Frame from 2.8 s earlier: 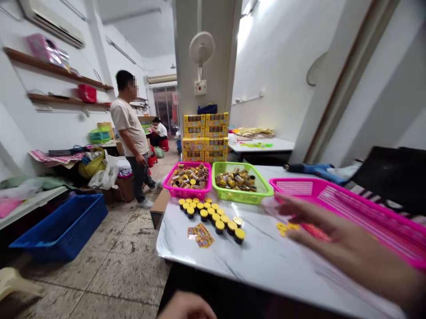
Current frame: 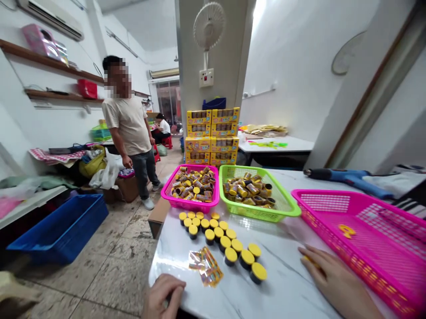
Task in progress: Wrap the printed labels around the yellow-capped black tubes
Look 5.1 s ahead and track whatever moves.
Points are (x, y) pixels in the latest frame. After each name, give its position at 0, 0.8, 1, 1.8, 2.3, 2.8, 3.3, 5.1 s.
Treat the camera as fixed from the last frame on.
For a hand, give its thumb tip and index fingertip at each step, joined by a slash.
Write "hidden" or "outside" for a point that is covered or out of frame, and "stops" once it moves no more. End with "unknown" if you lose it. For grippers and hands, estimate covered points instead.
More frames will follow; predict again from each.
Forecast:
yellow printed label sleeve: hidden hidden hidden (204, 269) (187, 310) outside outside hidden
left hand: (180, 290)/(186, 291) (176, 273)/(180, 273) (178, 270)/(180, 268) (198, 278)/(202, 274) (180, 309)/(182, 308) outside outside unknown

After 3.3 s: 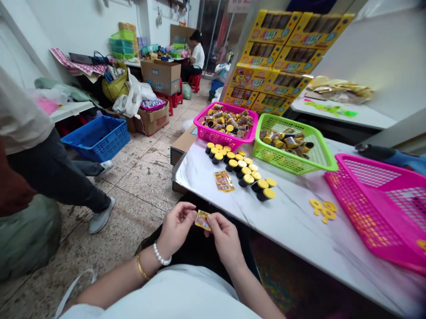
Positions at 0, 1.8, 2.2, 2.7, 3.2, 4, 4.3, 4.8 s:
yellow-capped black tube: (266, 195) (264, 194) (268, 196) (262, 191) (262, 200) (289, 210) (288, 207) (291, 206)
yellow printed label sleeve: (203, 221) hidden (239, 178) (253, 190) (253, 198) (275, 201) (277, 201) (281, 201)
right hand: (208, 214)/(207, 227) (269, 190)/(275, 196) (295, 200)/(286, 193) (286, 191)/(277, 189) (287, 201)/(284, 201) (325, 220)/(325, 215) (339, 211)/(315, 207) (353, 212)/(316, 206)

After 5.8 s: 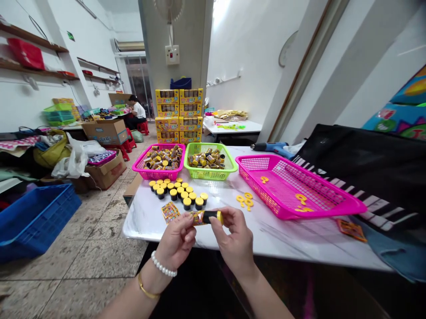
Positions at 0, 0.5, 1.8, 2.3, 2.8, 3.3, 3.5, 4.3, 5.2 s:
yellow-capped black tube: (211, 217) (212, 215) (183, 229) (154, 233) (127, 237) (146, 221) (147, 222) (153, 225) hidden
yellow printed label sleeve: (197, 218) (200, 217) (181, 229) (152, 233) (125, 238) (145, 221) (146, 222) (153, 225) hidden
left hand: (195, 216)/(191, 218) (198, 214)/(193, 217) (189, 234)/(187, 228) (149, 236)/(158, 232) (125, 235)/(133, 235) (140, 215)/(149, 224) (142, 212)/(148, 226) (148, 213)/(159, 227) unknown
right hand: (211, 217)/(218, 212) (223, 209)/(220, 212) (188, 239)/(190, 228) unknown

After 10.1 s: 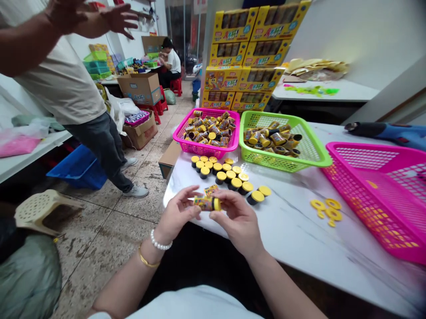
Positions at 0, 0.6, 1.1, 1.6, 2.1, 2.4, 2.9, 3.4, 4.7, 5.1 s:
yellow-capped black tube: (211, 204) (206, 206) (211, 218) (212, 218) (211, 218) (214, 215) hidden hidden hidden hidden
yellow printed label sleeve: (204, 204) (204, 205) (209, 217) (212, 217) (211, 216) (213, 214) hidden hidden hidden hidden
yellow printed label sleeve: hidden hidden hidden hidden hidden hidden (212, 195) (210, 195) (223, 193) (219, 199)
left hand: (202, 209)/(199, 191) (211, 213)/(207, 203) (212, 205)/(209, 212) (211, 205)/(215, 218) (213, 206)/(215, 221) (215, 205)/(223, 221) (214, 197)/(210, 193) (208, 200)/(210, 198) (207, 193)/(207, 197) (208, 202)/(208, 203)
right hand: (209, 211)/(215, 199) (211, 212)/(213, 210) (217, 213)/(214, 209) (217, 222)/(215, 216) (218, 220)/(216, 212) (215, 225)/(214, 212) (268, 173)/(269, 172) (234, 206)/(231, 210) (227, 196)/(221, 204) (222, 204)/(220, 215)

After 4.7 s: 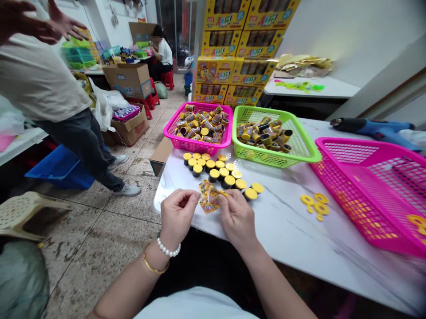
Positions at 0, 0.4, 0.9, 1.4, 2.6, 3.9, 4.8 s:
yellow-capped black tube: (249, 195) (249, 195) (249, 195) (249, 195) (224, 206) (208, 207) hidden
yellow printed label sleeve: (216, 192) (212, 200) (208, 212) (200, 216) (208, 205) (205, 205) hidden
left hand: (200, 193)/(200, 198) (201, 204)/(201, 204) (194, 203)/(195, 209) (198, 210)/(196, 213) (206, 201)/(201, 204) (216, 213)/(212, 201) unknown
right hand: (220, 196)/(214, 204) (215, 205)/(214, 217) (211, 210)/(210, 225) (220, 206)/(224, 211) (228, 206)/(229, 200) (216, 215)/(215, 206) unknown

